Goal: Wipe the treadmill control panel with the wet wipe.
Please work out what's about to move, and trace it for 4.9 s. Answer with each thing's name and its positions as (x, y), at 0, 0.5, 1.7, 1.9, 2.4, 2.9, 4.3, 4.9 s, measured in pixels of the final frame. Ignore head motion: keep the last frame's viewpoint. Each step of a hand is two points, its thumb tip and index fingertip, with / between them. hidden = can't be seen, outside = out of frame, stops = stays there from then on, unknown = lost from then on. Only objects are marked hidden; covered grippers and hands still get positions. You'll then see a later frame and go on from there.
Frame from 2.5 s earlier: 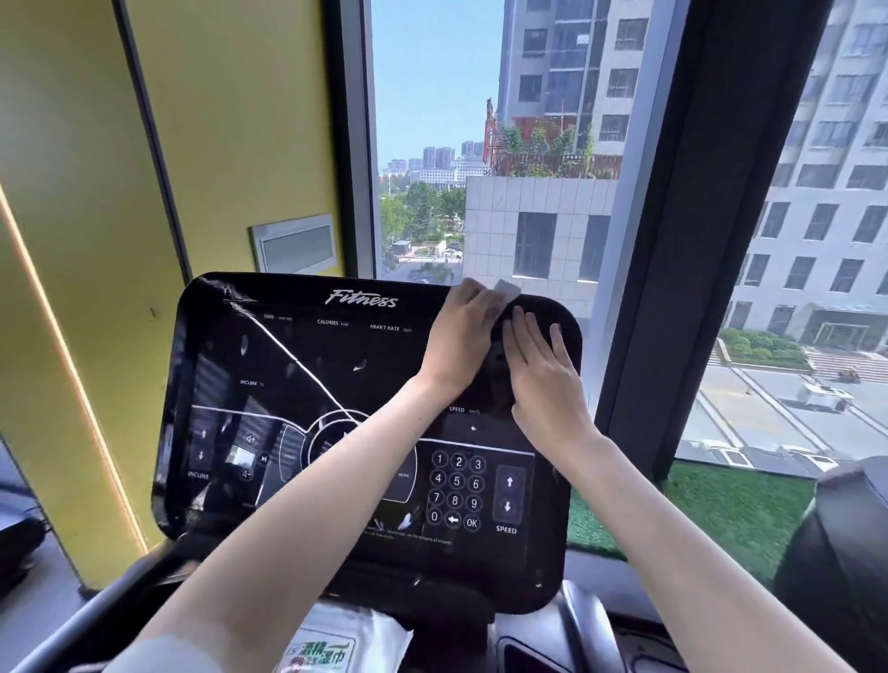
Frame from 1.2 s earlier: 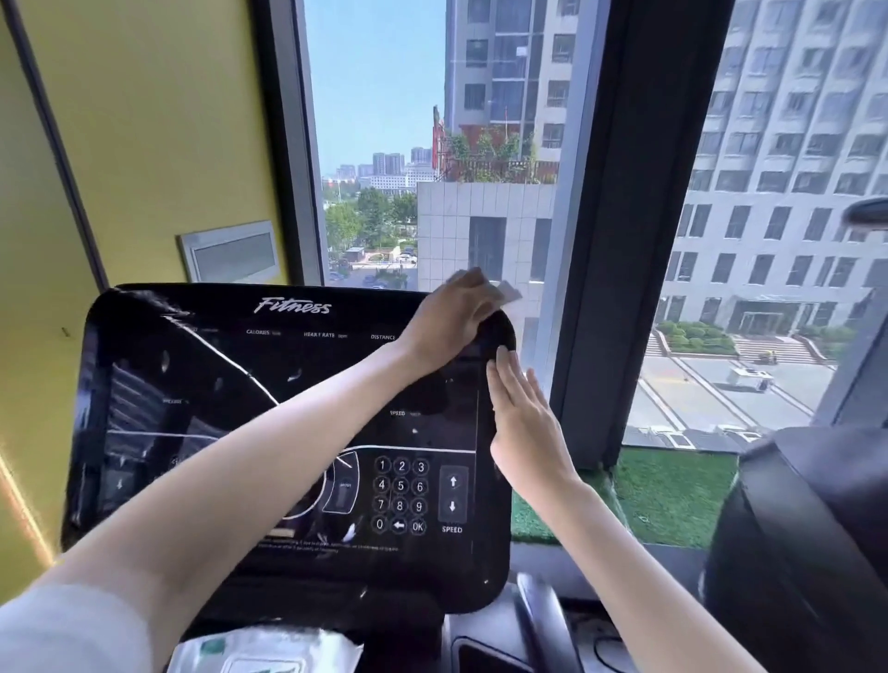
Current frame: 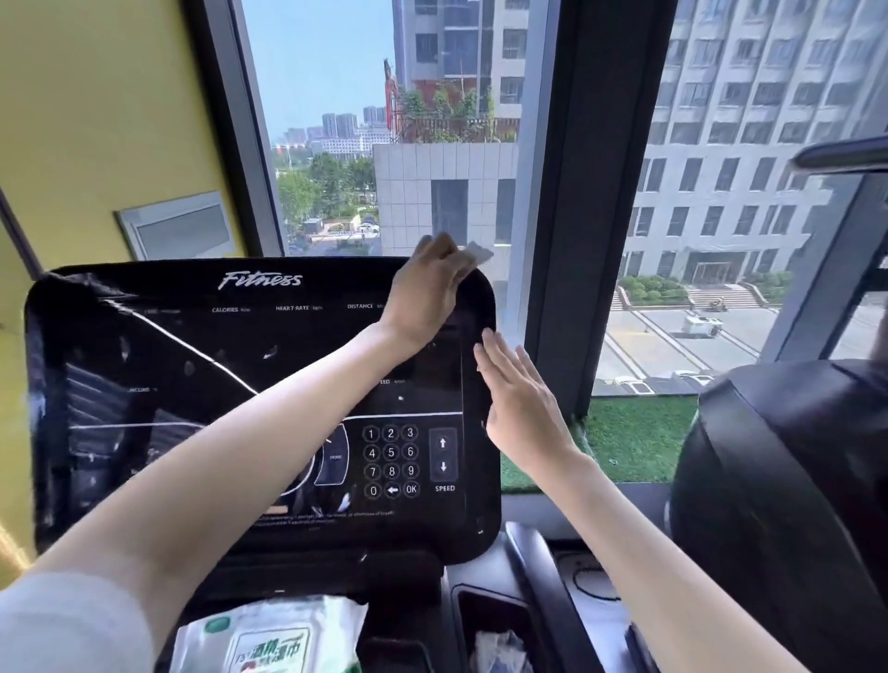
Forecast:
small white folded wet wipe: (476, 254) (511, 370) (508, 392) (500, 344) (512, 421) (516, 402) (505, 469) (491, 546)
left hand: (460, 270)/(466, 264) (459, 364)/(493, 365) (455, 391)/(485, 396) (448, 362)/(481, 354) (458, 416)/(493, 418) (463, 407)/(497, 406) (456, 465)/(495, 464) (444, 535)/(460, 543)
right hand: (507, 403)/(482, 344) (497, 470)/(483, 400) (501, 464)/(485, 397) (504, 501)/(488, 434) (506, 530)/(484, 455) (498, 538)/(488, 468) (495, 636)/(472, 590) (519, 607)/(502, 595)

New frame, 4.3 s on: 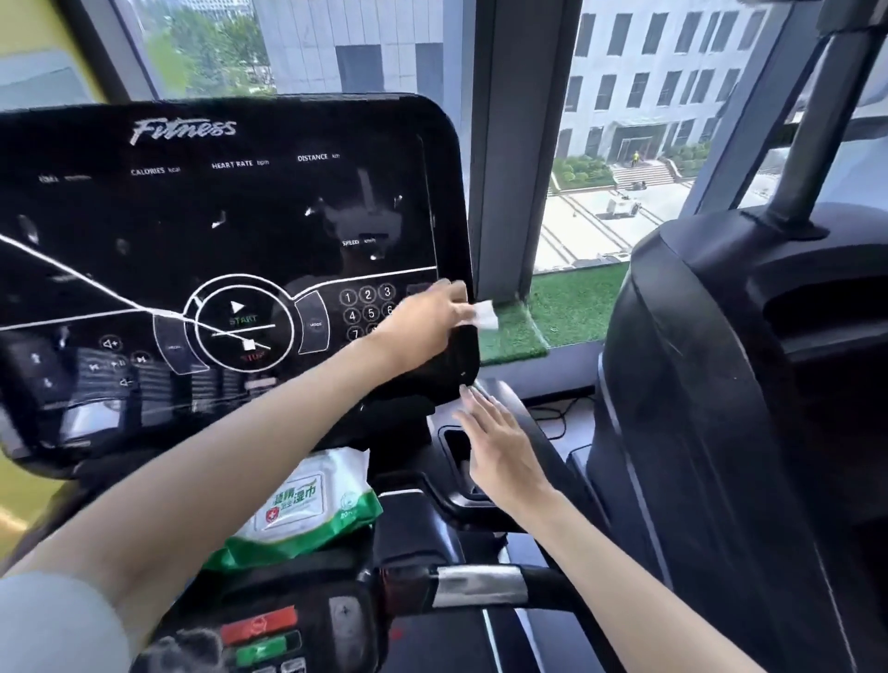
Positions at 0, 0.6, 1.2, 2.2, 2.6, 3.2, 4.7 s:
small white folded wet wipe: (481, 315) (473, 383) (448, 395) (379, 393) (299, 411) (107, 441) outside
left hand: (436, 317)/(471, 313) (431, 381)/(446, 386) (423, 381)/(424, 393) (333, 399)/(371, 393) (254, 418)/(297, 406) (58, 457)/(95, 443) outside
right hand: (483, 450)/(461, 420) (502, 425)/(488, 418) (495, 406)/(500, 426) (450, 426)/(446, 439) (388, 421)/(354, 399) (221, 457)/(178, 437) (52, 303)/(42, 300)

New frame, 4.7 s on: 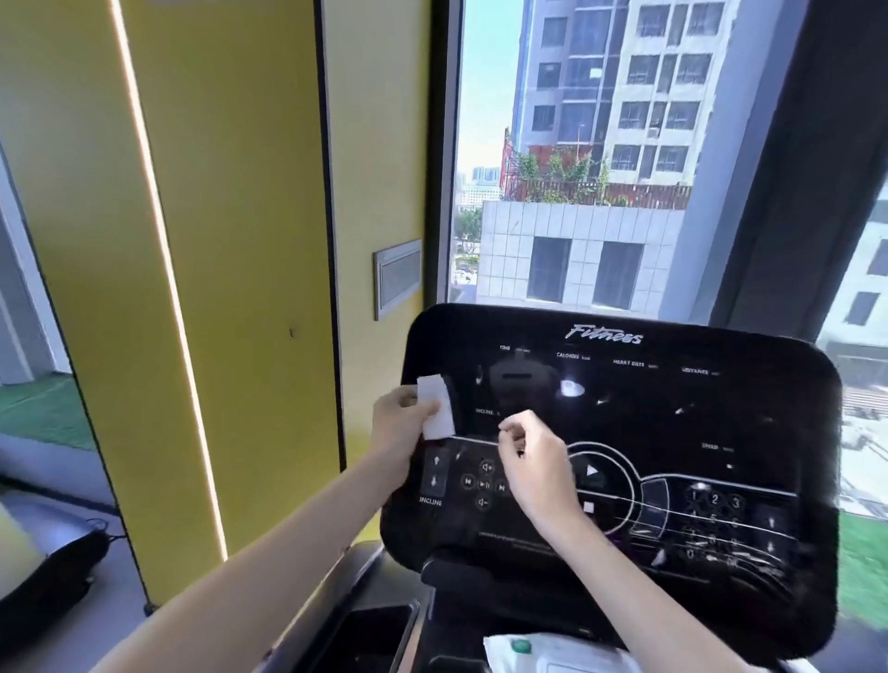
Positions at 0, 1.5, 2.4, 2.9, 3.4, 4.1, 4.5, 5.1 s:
small white folded wet wipe: (436, 407) (517, 388) (492, 350) (505, 344) (486, 341) (436, 388) (514, 407) (523, 374)
left hand: (434, 402)/(434, 397) (484, 404)/(514, 374) (465, 380)/(483, 341) (490, 374)/(498, 336) (472, 360)/(480, 330) (434, 411)/(435, 375) (497, 426)/(512, 394) (507, 401)/(529, 367)
right hand: (503, 435)/(497, 431) (568, 453)/(555, 402) (568, 431)/(553, 401) (555, 447)/(552, 399) (554, 449)/(552, 400) (570, 434)/(553, 399) (567, 432)/(553, 400) (650, 465)/(615, 419)

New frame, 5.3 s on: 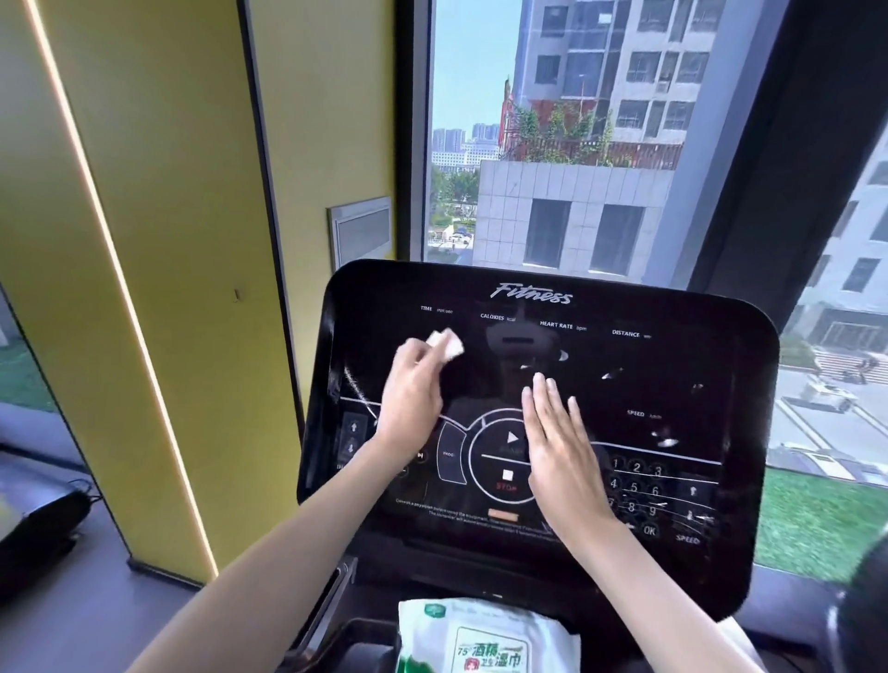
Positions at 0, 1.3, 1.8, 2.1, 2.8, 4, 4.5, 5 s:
small white folded wet wipe: (447, 344) (415, 311) (442, 308) (466, 308) (467, 309) (476, 314) (511, 326) (566, 333)
left hand: (428, 370)/(444, 335) (410, 346)/(421, 310) (437, 329)/(436, 302) (448, 335)/(462, 303) (460, 338)/(458, 306) (464, 340)/(476, 313) (499, 348)/(510, 324) (551, 356)/(560, 328)
right hand: (565, 445)/(538, 384) (538, 433)/(535, 390) (549, 432)/(538, 389) (541, 434)/(537, 390) (591, 452)/(582, 382) (595, 467)/(579, 387) (607, 458)/(581, 387) (664, 491)/(643, 410)

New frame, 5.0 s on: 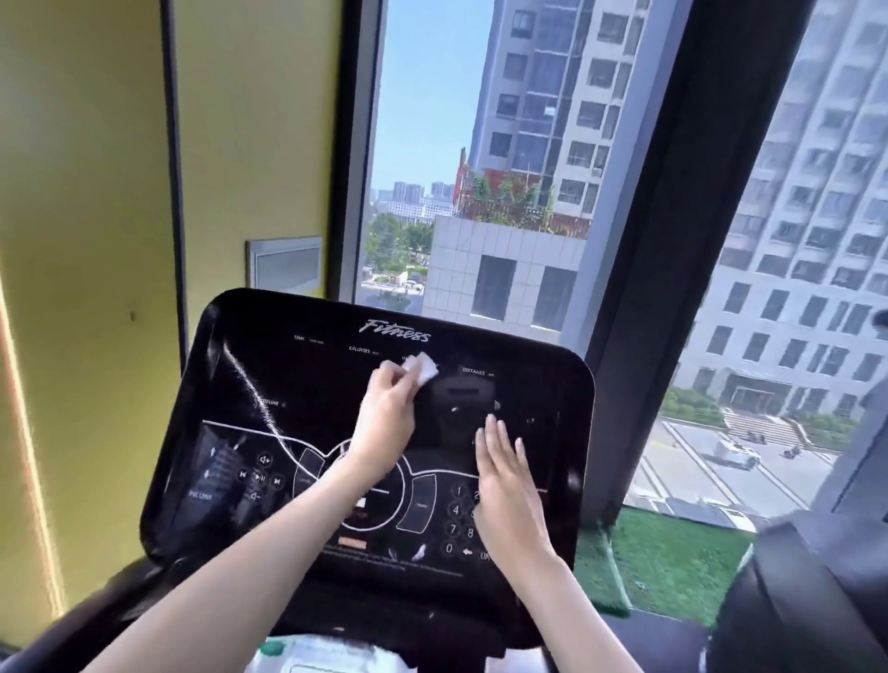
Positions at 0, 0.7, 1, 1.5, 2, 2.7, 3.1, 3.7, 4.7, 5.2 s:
small white folded wet wipe: (422, 368) (463, 373) (437, 353) (483, 367) (530, 382) (546, 431) (473, 360) (428, 378) (426, 413) (435, 399)
left hand: (407, 388)/(417, 364) (431, 390)/(458, 364) (416, 376)/(432, 349) (453, 385)/(483, 369) (497, 405)/(525, 388) (495, 432)/(550, 424) (446, 387)/(475, 359) (400, 420)/(431, 379) (418, 447)/(428, 415) (426, 427)/(435, 394)
right hand: (498, 517)/(486, 441) (494, 513)/(489, 437) (493, 509)/(487, 436) (487, 513)/(482, 440) (512, 478)/(496, 413) (525, 545)/(521, 468) (540, 528)/(531, 446) (512, 520)/(508, 451) (535, 511)/(531, 454) (538, 530)/(527, 459)

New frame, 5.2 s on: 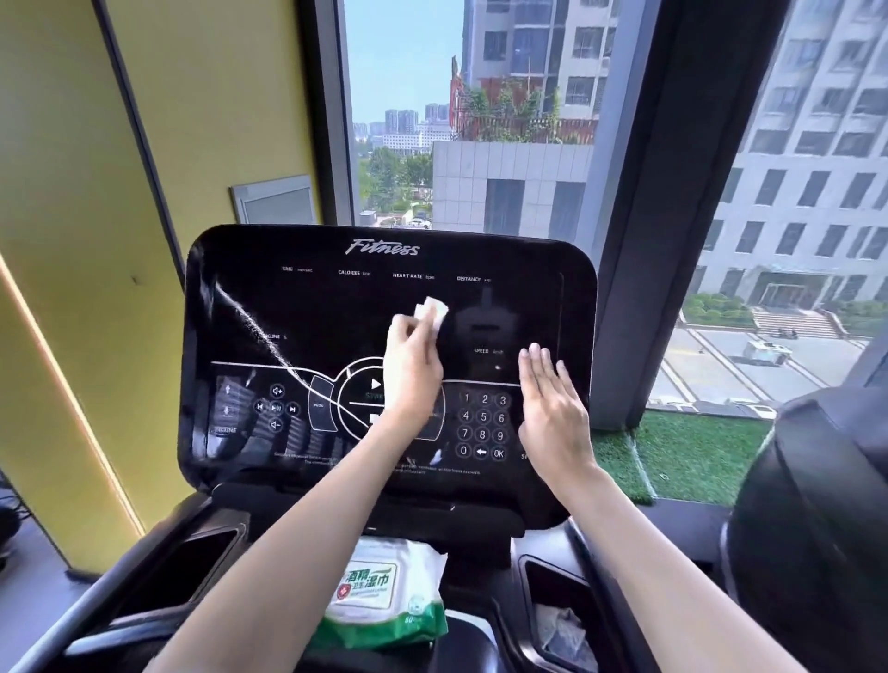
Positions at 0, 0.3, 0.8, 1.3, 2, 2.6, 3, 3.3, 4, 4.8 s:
small white folded wet wipe: (433, 312) (456, 310) (504, 370) (505, 382) (527, 348) (565, 282) (551, 387) (555, 379) (407, 335) (369, 373)
left hand: (427, 342)/(432, 308) (443, 339)/(455, 309) (459, 387)/(501, 362) (468, 400)/(508, 372) (474, 358)/(526, 340) (514, 317)/(550, 273) (513, 396)/(546, 383) (498, 391)/(551, 365) (390, 379)/(406, 327) (341, 395)/(369, 364)
right hand: (548, 425)/(532, 359) (564, 440)/(542, 384) (554, 449)/(542, 401) (555, 444)/(542, 403) (550, 444)/(539, 402) (566, 442)/(559, 401) (560, 430)/(555, 426) (564, 441)/(553, 431) (494, 449)/(483, 398) (435, 442)/(424, 391)

